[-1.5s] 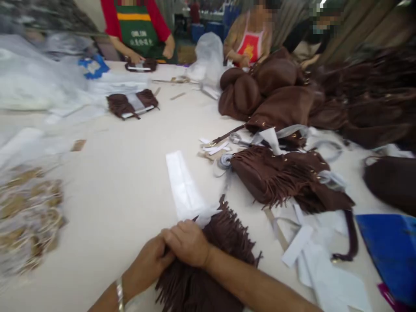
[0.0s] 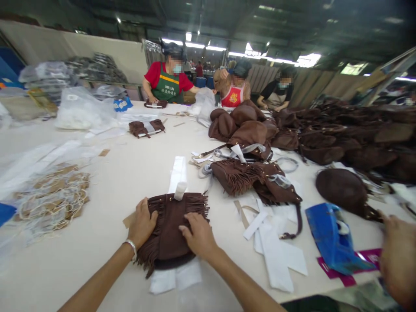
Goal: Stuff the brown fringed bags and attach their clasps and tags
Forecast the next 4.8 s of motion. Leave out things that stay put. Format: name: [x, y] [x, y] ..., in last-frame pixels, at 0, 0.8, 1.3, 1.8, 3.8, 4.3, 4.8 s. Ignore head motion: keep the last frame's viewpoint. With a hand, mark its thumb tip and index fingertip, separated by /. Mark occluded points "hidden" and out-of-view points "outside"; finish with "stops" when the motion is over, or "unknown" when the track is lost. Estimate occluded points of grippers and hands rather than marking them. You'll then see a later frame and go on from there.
brown fringed bag: [172, 230] [174, 211] [178, 206] [181, 202] hidden hidden [174, 209]
coiled plastic-wrapped strap: [204, 171] [204, 171] [205, 182] [182, 187] hidden hidden hidden
left hand: [155, 209]/[148, 196] [161, 191]/[165, 189] unknown
right hand: [187, 223]/[187, 216] [214, 188]/[216, 184] [207, 179]/[208, 178] [186, 186]/[186, 180] unknown

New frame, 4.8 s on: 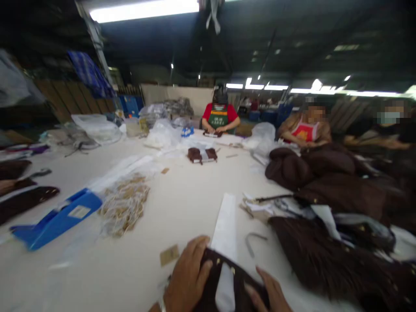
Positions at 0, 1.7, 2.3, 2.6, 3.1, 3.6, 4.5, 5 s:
brown fringed bag: [224, 286] [216, 285] outside outside outside outside outside outside
left hand: [208, 257]/[211, 236] outside/[205, 311] outside/[187, 274] outside/[202, 282] outside/[224, 296] outside/[235, 305] outside outside
right hand: [247, 277]/[248, 259] [229, 284]/[213, 272] [230, 306]/[214, 276] [226, 305]/[214, 277] outside/[225, 281] outside outside unknown

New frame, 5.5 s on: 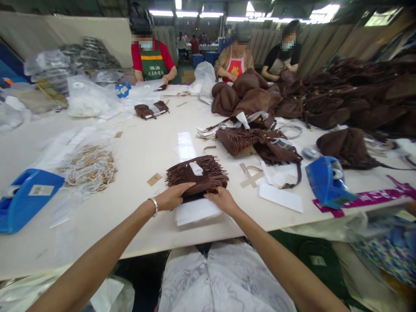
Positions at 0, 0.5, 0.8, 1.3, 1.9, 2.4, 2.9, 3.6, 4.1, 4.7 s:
white foam pad: [197, 211] [208, 201] [208, 201] [206, 210] [210, 199] [211, 199] [213, 201] [202, 205] [195, 208] [195, 208]
left hand: [180, 199]/[196, 185] [193, 201]/[198, 187] [193, 197]/[198, 184] [190, 195]/[197, 184] [187, 206]/[203, 186] [199, 208]/[204, 188] [201, 206]/[204, 190] [199, 206]/[204, 194] [167, 206]/[171, 198] [177, 204]/[181, 202]
right hand: [207, 196]/[209, 195] [220, 199]/[223, 197] [218, 201]/[219, 206] [217, 203]/[218, 205] [218, 197]/[220, 201] [217, 197]/[219, 200] [219, 201]/[218, 197] [212, 203]/[205, 196] stops

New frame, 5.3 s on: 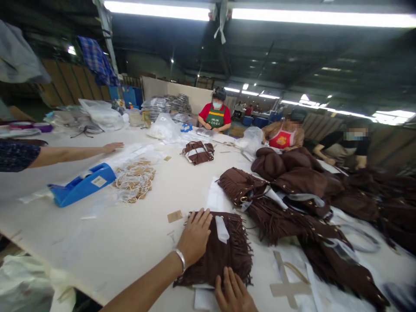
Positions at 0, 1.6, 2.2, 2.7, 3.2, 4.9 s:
brown fringed bag: [216, 249] [221, 247] [219, 242] [221, 248] [222, 251] [222, 242]
left hand: [205, 231]/[210, 218] [204, 240]/[212, 230] [221, 256]/[222, 234] [224, 264]/[219, 234] [223, 263]/[221, 236] [216, 257]/[223, 239]
right hand: [226, 292]/[218, 279] [221, 293]/[219, 279] [234, 263]/[226, 248] [235, 225]/[234, 224] [242, 244]/[241, 231] unknown

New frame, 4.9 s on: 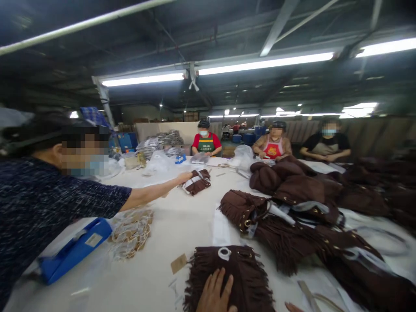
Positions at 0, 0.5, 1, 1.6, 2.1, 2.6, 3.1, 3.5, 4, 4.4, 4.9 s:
brown fringed bag: [229, 282] [222, 287] [220, 287] [221, 287] [222, 289] [222, 282] [224, 280] [225, 274] [225, 275] [224, 276] [222, 273]
white foam pad: hidden outside outside outside outside outside [241, 311] [239, 297] [238, 296] [239, 292] [241, 298]
left hand: [227, 305]/[227, 277] [226, 304]/[227, 276] [227, 303]/[227, 276] [228, 305]/[226, 279] outside/[231, 305] outside/[233, 307] outside/[231, 300] [226, 306]/[229, 288] stops

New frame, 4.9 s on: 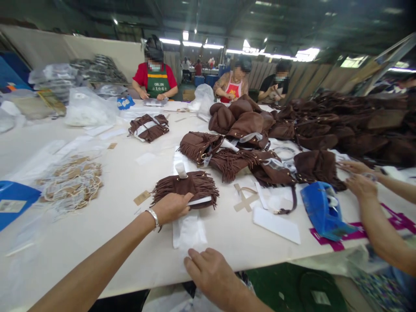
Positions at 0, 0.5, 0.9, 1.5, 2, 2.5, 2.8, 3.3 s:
brown fringed bag: [185, 191] [186, 196] [185, 197] [186, 198] [187, 199] [188, 197] [186, 198] [184, 199]
white foam pad: [200, 201] [203, 215] [203, 218] stops
translucent white wrapping strip: [191, 236] [196, 254] [197, 253] [195, 256] [206, 265] stops
left hand: [188, 207]/[191, 199] [190, 220]/[195, 207] [191, 227]/[196, 210] [190, 223]/[195, 209] [192, 228]/[198, 212] stops
right hand: [191, 271]/[188, 266] [198, 275]/[190, 267] [203, 275]/[198, 273] [196, 281]/[194, 276] [221, 230]/[216, 224] [213, 211]/[213, 212] [214, 205]/[211, 200] [203, 204]/[203, 190]

